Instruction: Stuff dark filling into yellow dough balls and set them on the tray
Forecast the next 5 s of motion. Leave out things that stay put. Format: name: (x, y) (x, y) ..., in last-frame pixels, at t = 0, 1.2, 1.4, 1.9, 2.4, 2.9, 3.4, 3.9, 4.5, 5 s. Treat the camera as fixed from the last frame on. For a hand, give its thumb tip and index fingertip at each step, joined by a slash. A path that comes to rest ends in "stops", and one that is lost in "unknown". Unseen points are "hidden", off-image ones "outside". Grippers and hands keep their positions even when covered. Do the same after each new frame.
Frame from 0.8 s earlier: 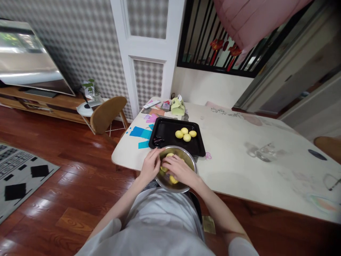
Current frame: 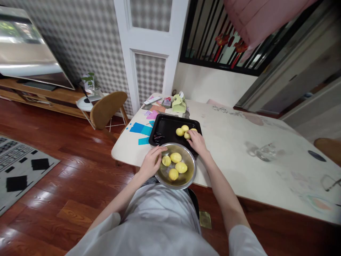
yellow ball: (187, 135) (173, 174) (173, 174) (177, 175) stops
yellow ball: (180, 132) (180, 132) (180, 132) (180, 132) (180, 132) (177, 131) (180, 144) (175, 163) stops
left hand: (161, 154)/(169, 151) (161, 154)/(169, 150) (162, 154)/(169, 151) (163, 153)/(170, 150) (175, 134)/(180, 128) (176, 135)/(181, 131) (180, 148)/(183, 140) (174, 168)/(179, 158) stops
right hand: (188, 139)/(185, 134) (169, 173)/(164, 166) (174, 173)/(169, 168) (185, 169)/(181, 166) (192, 164)/(184, 159) (191, 165)/(183, 159) (188, 170)/(181, 161) (188, 176)/(181, 163) (188, 170)/(183, 166) (183, 168)/(178, 162)

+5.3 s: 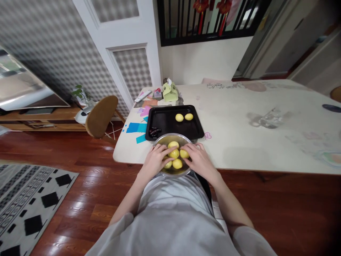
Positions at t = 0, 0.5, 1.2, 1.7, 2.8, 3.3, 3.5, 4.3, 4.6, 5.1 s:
yellow ball: (180, 117) (180, 117) (180, 117) (180, 117) (180, 117) (179, 119) (180, 124) (181, 143) (185, 145) (185, 145)
left hand: (173, 158)/(177, 148) (173, 157)/(177, 148) (173, 157)/(173, 145) (173, 157)/(174, 147) (174, 157)/(177, 150) (172, 156)/(176, 148) (169, 153)/(173, 147) (164, 151)/(168, 143) (164, 151)/(167, 144) (162, 150)/(165, 142)
right hand: (186, 156)/(180, 151) (183, 155)/(178, 151) (181, 153)/(172, 145) (178, 164)/(178, 159) (185, 128)/(181, 123) (181, 123)/(177, 117) (182, 128)/(177, 120) (181, 149)/(176, 138) (186, 138)/(182, 131) (191, 120)/(185, 114)

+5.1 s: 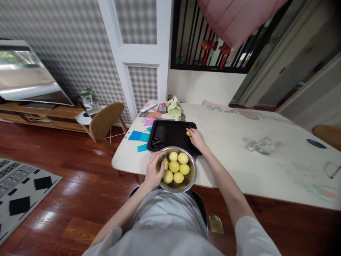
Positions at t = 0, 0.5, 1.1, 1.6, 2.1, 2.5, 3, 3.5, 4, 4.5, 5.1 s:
yellow ball: (189, 133) (180, 142) (167, 156) (171, 154) stops
dark oblong filling piece: hidden hidden hidden hidden hidden hidden (155, 144) (168, 157) (174, 158) stops
left hand: (164, 161)/(167, 154) (163, 162)/(165, 153) (163, 161)/(164, 153) (163, 161)/(166, 154) (153, 146)/(155, 141) (157, 143)/(156, 143) (157, 143)/(157, 143) (173, 158)/(173, 156) (175, 160)/(176, 157) (175, 159)/(173, 159) (162, 169)/(162, 167)
right hand: (192, 136)/(187, 129) (180, 146)/(178, 140) (166, 159)/(165, 153) (187, 163)/(183, 156) (199, 166)/(192, 158) stops

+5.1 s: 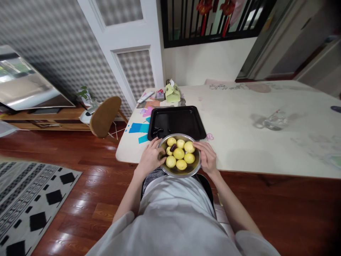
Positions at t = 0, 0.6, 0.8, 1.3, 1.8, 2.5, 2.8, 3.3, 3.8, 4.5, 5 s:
dark oblong filling piece: hidden (162, 155) (164, 152) (175, 159) stops
dark oblong filling piece: hidden hidden hidden hidden hidden hidden hidden (166, 129) (181, 144) (182, 147) (182, 147)
left hand: (164, 158)/(164, 155) (163, 157)/(165, 158) (163, 154)/(164, 155) (176, 162)/(174, 160) (173, 159)/(172, 156) (162, 138)/(166, 136) (169, 132)/(173, 131) (170, 129)/(173, 128) (180, 147)/(183, 146) (169, 139)/(175, 139) (155, 135)/(158, 134)

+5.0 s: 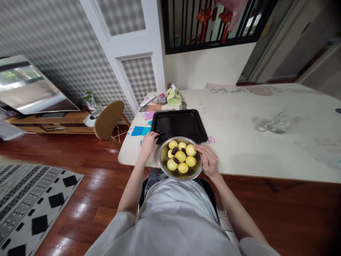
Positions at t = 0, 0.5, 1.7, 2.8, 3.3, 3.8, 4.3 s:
dark oblong filling piece: hidden (157, 135) (185, 160) stops
dark oblong filling piece: hidden hidden hidden (159, 138) (159, 138) (182, 164) (182, 163)
left hand: (157, 138)/(160, 137) (156, 137)/(158, 136) (188, 162)/(188, 160) (158, 138)/(161, 137) (162, 138)/(164, 137) (184, 165)/(188, 164) (183, 165)/(186, 164)

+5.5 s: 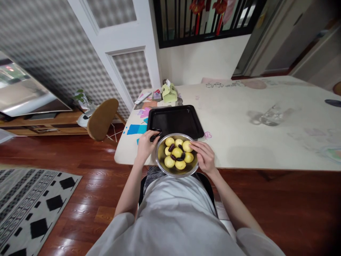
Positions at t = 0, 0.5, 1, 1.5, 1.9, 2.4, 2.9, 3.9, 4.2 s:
dark oblong filling piece: (157, 135) (174, 145) stops
dark oblong filling piece: hidden (158, 130) (158, 130) (158, 130) (158, 130) (158, 129) (183, 149) stops
left hand: (158, 137)/(160, 134) (175, 145)/(177, 143) (177, 149)/(177, 145) (153, 131)/(157, 128) (156, 132)/(159, 129) (159, 131)/(161, 130) (178, 149)/(185, 148) (171, 152)/(176, 150) (173, 156)/(180, 155)

